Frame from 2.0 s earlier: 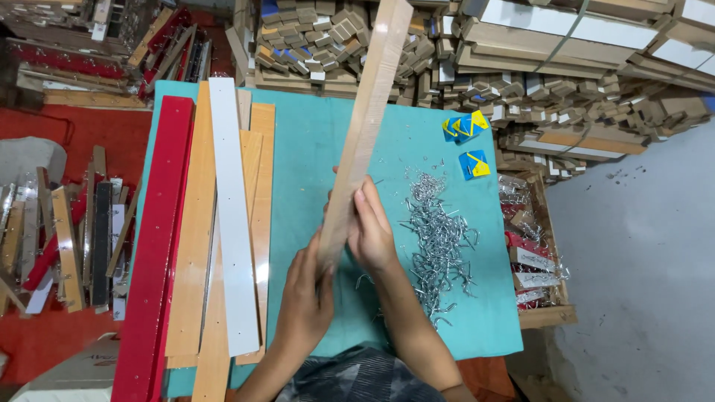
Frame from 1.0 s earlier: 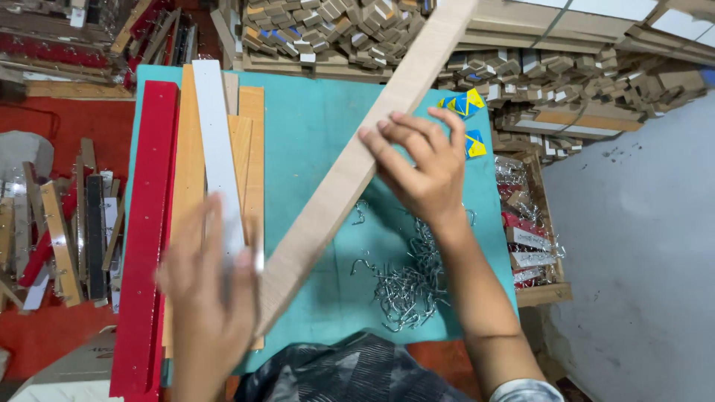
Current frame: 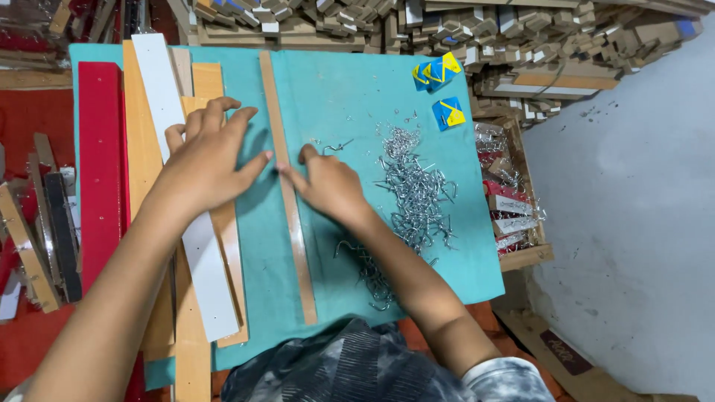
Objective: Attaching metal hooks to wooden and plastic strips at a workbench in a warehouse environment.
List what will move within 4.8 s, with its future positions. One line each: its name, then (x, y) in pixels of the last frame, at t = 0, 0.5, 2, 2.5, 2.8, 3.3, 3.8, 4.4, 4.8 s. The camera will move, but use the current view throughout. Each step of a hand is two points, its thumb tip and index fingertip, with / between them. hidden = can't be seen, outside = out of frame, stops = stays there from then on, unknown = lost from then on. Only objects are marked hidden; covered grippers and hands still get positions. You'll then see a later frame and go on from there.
left hand: (265, 163)/(252, 115) (301, 173)/(272, 89) (299, 180)/(268, 86) (299, 178)/(261, 87) (300, 180)/(262, 90) (298, 179)/(263, 94) stops
right hand: (283, 167)/(303, 165) (370, 159)/(369, 156) (279, 92)/(282, 92) (281, 99)/(287, 100) (279, 108)/(280, 96) (276, 103)/(281, 100) (276, 103)/(269, 90) (281, 96)/(290, 101) (274, 101)/(267, 86)

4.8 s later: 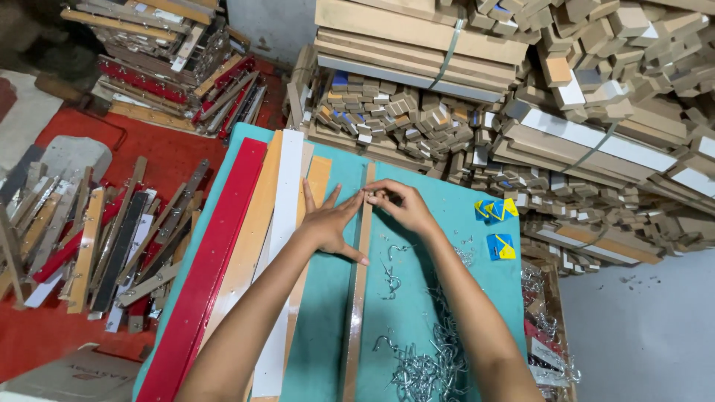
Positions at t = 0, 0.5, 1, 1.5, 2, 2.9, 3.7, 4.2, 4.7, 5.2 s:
small metal screw eye: (365, 193) (360, 192) (359, 194) (353, 195) (364, 197) (371, 199) (379, 206) (389, 208) (377, 200) (379, 203)
right hand: (364, 198)/(363, 186) (365, 195)/(376, 197) (364, 197)/(374, 198) (363, 194)/(372, 196) (367, 201)/(367, 194) (363, 198)/(364, 193) (358, 196)/(368, 196) (367, 198)/(366, 196) (364, 202)/(367, 196) (387, 220)/(390, 219)

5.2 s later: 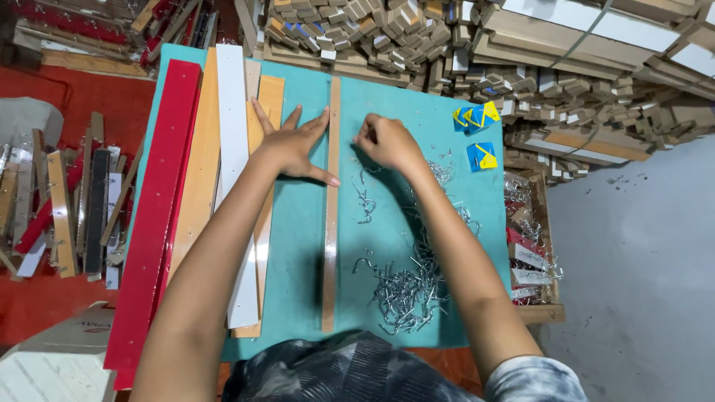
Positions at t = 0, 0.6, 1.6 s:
light brown wooden strip: (332, 201) (334, 181) (334, 187)
small metal screw eye: hidden (361, 169) (329, 248)
left hand: (342, 189)/(328, 110) (332, 197)/(327, 134) (337, 300)/(336, 230)
right hand: (359, 140)/(363, 139) (365, 171)/(367, 168) (333, 249)/(335, 251)

